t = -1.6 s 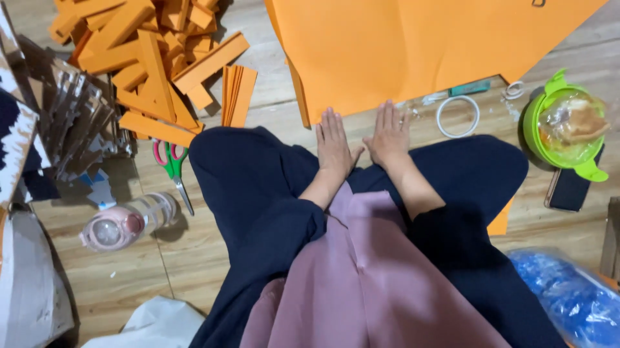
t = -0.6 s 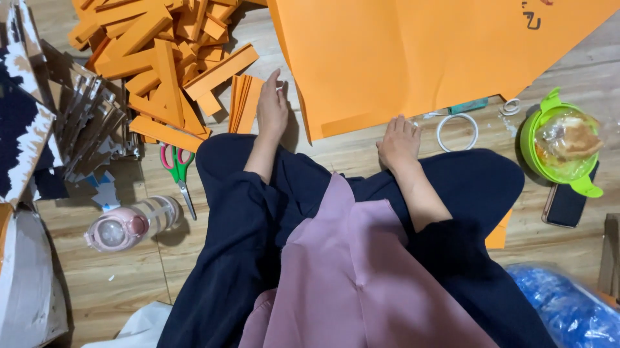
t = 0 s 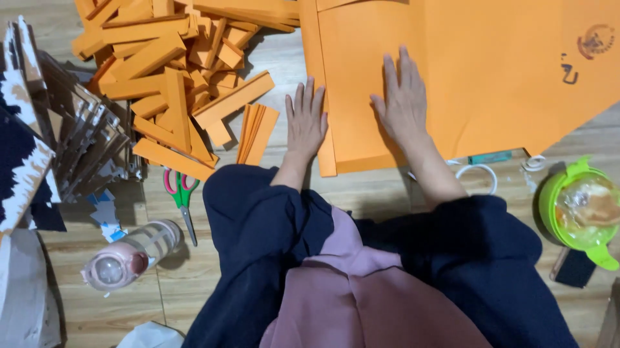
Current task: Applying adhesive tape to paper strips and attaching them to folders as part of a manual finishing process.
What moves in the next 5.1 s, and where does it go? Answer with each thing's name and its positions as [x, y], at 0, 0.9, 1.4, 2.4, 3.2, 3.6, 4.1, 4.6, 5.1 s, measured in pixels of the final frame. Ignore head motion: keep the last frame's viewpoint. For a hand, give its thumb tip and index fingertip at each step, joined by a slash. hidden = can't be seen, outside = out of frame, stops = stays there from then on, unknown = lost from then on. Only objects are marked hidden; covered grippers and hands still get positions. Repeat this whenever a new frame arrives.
orange printed folder with inner strips: [426, 77] [431, 62] [418, 77] [388, 102] [383, 104] [439, 94] [424, 114] [420, 109] [347, 88]
left hand: [324, 114]/[322, 86] [321, 106]/[318, 78] [308, 122]/[286, 100] [324, 129]/[320, 111] [330, 128]/[315, 112] [336, 131]/[333, 117] [313, 108]/[339, 82] [266, 43]/[160, 39] [246, 107]/[241, 109]
right hand: [372, 94]/[388, 56] [415, 45]/[436, 16] [502, 115]/[529, 135] [428, 182]/[412, 150] [414, 175]/[407, 140] [503, 158]/[506, 144] [556, 158]/outside unknown

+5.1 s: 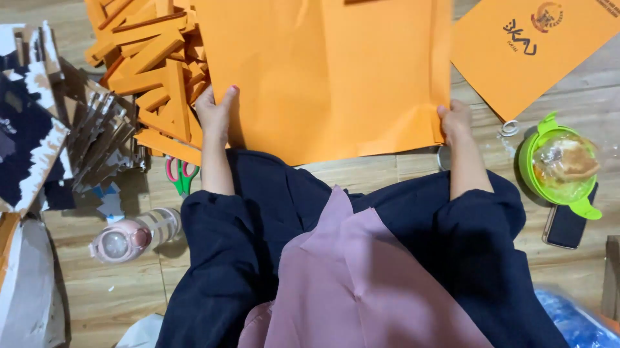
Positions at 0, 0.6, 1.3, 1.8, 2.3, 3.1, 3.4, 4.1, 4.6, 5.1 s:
orange printed folder with inner strips: [327, 70] [317, 80] [309, 83] [324, 77] [334, 58] [345, 54] [348, 57] [361, 91] [360, 82] [358, 80]
left hand: [236, 83]/[232, 85] [243, 55]/[244, 56] [244, 77]/[247, 82] [276, 68]/[272, 87] [302, 62]/[290, 30] [323, 52]/[301, 16] [313, 43]/[313, 21] [356, 122]/[345, 91] [361, 124]/[351, 90] [370, 133]/[370, 100]
right hand: [435, 104]/[438, 101] [412, 114]/[425, 101] [400, 119]/[410, 84] [398, 96]/[406, 76] [382, 51]/[397, 20] [375, 31]/outside [385, 32]/[390, 10] [423, 88]/[422, 72] [379, 111]/[399, 81] [374, 107]/[397, 76]

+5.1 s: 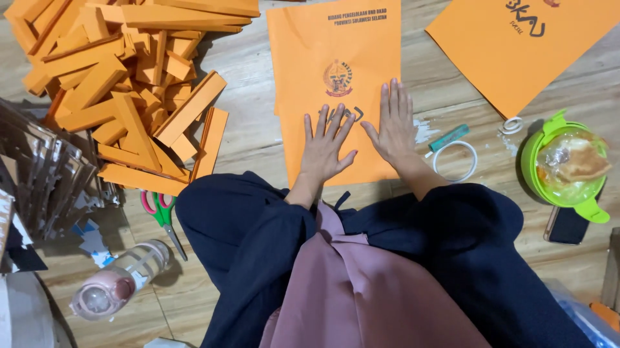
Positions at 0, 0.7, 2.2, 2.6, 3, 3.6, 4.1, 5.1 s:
orange printed folder with inner strips: [338, 93] [339, 83] [340, 116] [333, 120] [331, 120] [285, 86] [289, 86] [302, 87]
left hand: [356, 151]/[354, 115] [311, 52]/[284, 17] [292, 182]/[291, 139] [369, 213]/[353, 165] [339, 175]/[337, 159] [232, 171]/[237, 173] [242, 165]/[233, 159] [246, 170]/[245, 169]
right hand: [359, 122]/[384, 84] [360, 119]/[383, 84] [391, 126]/[407, 109] [393, 121]/[385, 122] [379, 140]/[381, 131] [405, 103]/[405, 102] [399, 111]/[408, 106] [411, 104]/[417, 98]

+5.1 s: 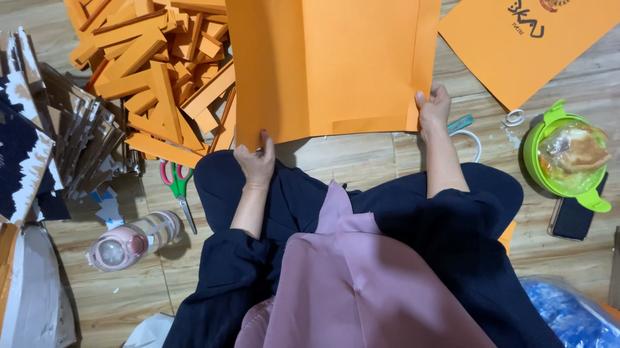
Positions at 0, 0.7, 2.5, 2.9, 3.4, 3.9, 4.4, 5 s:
orange printed folder with inner strips: [320, 60] [317, 60] outside stops
orange printed folder: [531, 27] [531, 27] [531, 27] outside [409, 30] [375, 51] [370, 26] [321, 43]
right hand: [419, 91]/[424, 86] [413, 97]/[419, 93] [554, 41]/[574, 49] [501, 73]/[537, 75] [427, 113]/[428, 86] [359, 142]/[372, 112] [505, 78]/[515, 55] [440, 104]/[438, 95]

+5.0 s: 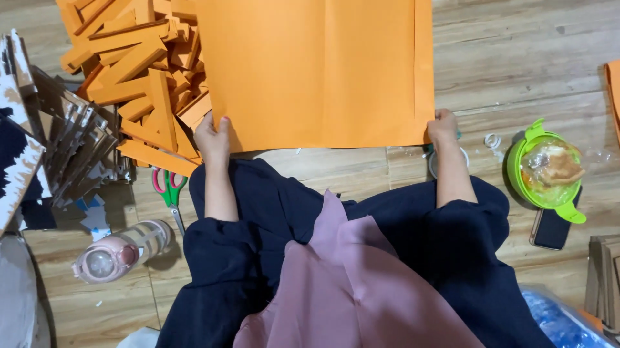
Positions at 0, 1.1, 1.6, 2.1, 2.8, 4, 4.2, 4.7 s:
orange printed folder: [320, 66] [314, 79] [312, 96] [311, 96] [359, 85] outside hidden hidden
left hand: [223, 116]/[219, 107] [209, 142]/[205, 130] [220, 156]/[220, 143] [221, 157]/[220, 143] [318, 147]/[291, 134] outside outside [310, 46]/[296, 21]
right hand: [429, 124]/[428, 116] [426, 125]/[427, 118] [412, 148]/[423, 140] [409, 146]/[425, 132] [404, 136]/[408, 126] [469, 79]/[471, 64] [456, 73]/[460, 61] [413, 95]/[415, 83]

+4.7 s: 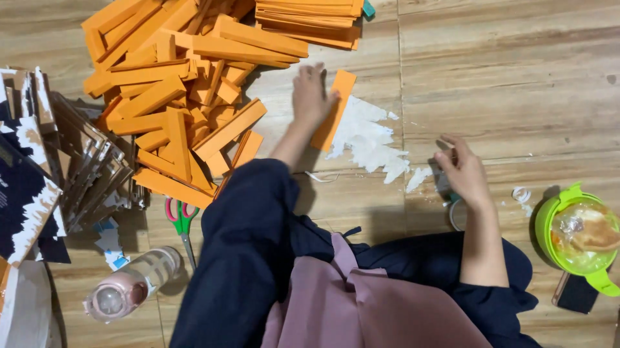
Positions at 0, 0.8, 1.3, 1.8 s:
single orange paper strip: [333, 110] [377, 164] stops
left hand: [332, 89]/[320, 63] outside outside unknown
right hand: [438, 153]/[442, 138] [423, 165]/[424, 150] [419, 153]/[416, 143] [446, 158]/[449, 148]

